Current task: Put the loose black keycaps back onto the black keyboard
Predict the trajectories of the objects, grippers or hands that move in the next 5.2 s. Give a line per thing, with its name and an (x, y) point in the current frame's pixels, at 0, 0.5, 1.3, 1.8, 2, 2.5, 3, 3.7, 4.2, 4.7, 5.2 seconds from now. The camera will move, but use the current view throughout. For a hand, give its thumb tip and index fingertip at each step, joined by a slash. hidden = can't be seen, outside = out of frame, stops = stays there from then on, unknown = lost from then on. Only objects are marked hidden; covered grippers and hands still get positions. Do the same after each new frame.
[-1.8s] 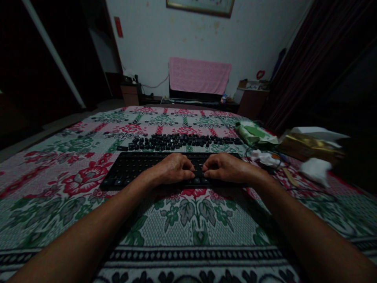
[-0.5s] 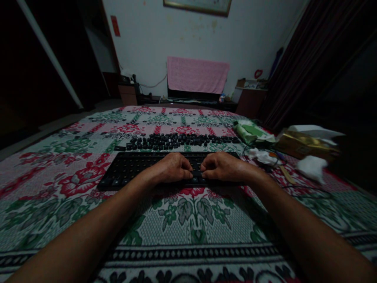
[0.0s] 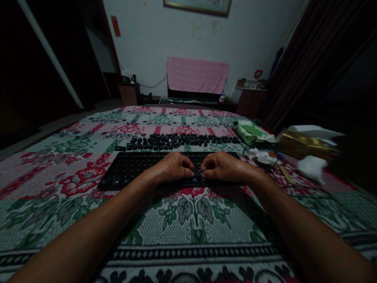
left hand: (192, 174)/(193, 172) (191, 174)/(192, 173) (192, 174)/(192, 174) (191, 173)/(193, 173) (188, 166)/(191, 168) (187, 169)/(191, 168) (190, 173)/(190, 173) (190, 174)/(191, 175) (188, 171)/(191, 172) (191, 171)/(192, 172) (190, 168)/(191, 171)
right hand: (206, 176)/(204, 174) (206, 175)/(204, 174) (207, 175)/(202, 173) (210, 176)/(203, 174) (210, 171)/(205, 170) (210, 168)/(206, 167) (209, 168)/(205, 169) (210, 167)/(206, 166) (210, 169)/(206, 170) stops

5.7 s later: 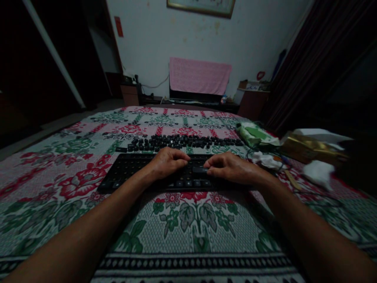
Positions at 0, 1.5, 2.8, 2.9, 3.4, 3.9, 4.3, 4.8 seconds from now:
left hand: (186, 162)/(189, 161) (193, 175)/(192, 177) (193, 176)/(191, 177) (191, 180)/(193, 178) (191, 176)/(192, 176) (192, 177)/(194, 176) stops
right hand: (210, 173)/(206, 172) (208, 179)/(203, 178) (207, 180)/(202, 179) (207, 180)/(203, 180) (208, 176)/(203, 178) (208, 174)/(203, 177) (210, 176)/(204, 177) (212, 178)/(207, 180)

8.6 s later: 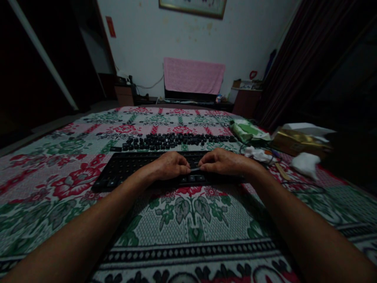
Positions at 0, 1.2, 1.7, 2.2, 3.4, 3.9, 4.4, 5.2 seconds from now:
left hand: (189, 171)/(190, 172) (191, 171)/(190, 172) (192, 171)/(189, 172) (191, 171)/(189, 172) (159, 150)/(161, 151) (158, 150)/(161, 151) (159, 150)/(161, 149) (167, 157)/(170, 157)
right hand: (205, 169)/(201, 171) (205, 174)/(202, 171) (205, 171)/(202, 172) (206, 172)/(201, 172) (176, 145)/(173, 141) (176, 147)/(174, 146) (177, 145)/(177, 146) (189, 146)/(188, 146)

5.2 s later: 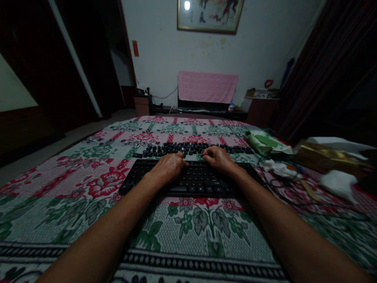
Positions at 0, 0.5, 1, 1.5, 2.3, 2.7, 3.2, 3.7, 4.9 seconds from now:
small black keycap: (203, 156) (199, 155) (195, 158) (192, 160) (191, 162) (191, 162) (191, 163) (200, 172) (201, 183)
left hand: (184, 166)/(187, 166) (180, 162)/(183, 161) (185, 161)/(182, 162) (188, 163)/(188, 162) (188, 163)/(188, 165) (188, 163)/(189, 165) (188, 163)/(188, 165) (198, 169)/(198, 173) (200, 181)/(198, 185)
right hand: (206, 157)/(204, 156) (200, 155)/(200, 155) (198, 159)/(196, 157) (196, 161)/(193, 159) (196, 164)/(193, 161) (196, 165)/(190, 160) (195, 166)/(191, 164) (207, 173)/(200, 171) (207, 183)/(202, 183)

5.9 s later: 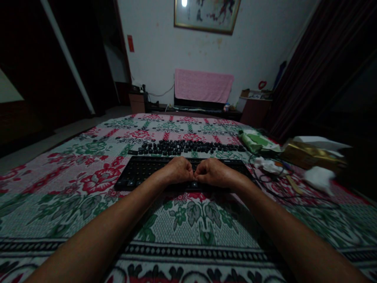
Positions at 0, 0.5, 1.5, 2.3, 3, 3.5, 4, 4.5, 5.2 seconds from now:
black keyboard: (186, 173) (187, 173) (197, 178) stops
small black keycap: hidden hidden hidden hidden (180, 152) (186, 159) (189, 167) stops
left hand: (196, 178)/(192, 179) (175, 157)/(175, 154) (182, 162)/(181, 160) (164, 155)/(166, 157) (165, 155)/(167, 156) (182, 159)/(185, 158) (188, 166)/(192, 167) (187, 168)/(187, 171) (186, 169)/(188, 168)
right hand: (200, 179)/(197, 182) (197, 185)/(192, 175) (206, 198)/(200, 182) (182, 152)/(179, 149) (182, 153)/(180, 153) (191, 162)/(188, 158) (193, 170)/(190, 167) (193, 172)/(189, 169) (194, 170)/(191, 170)

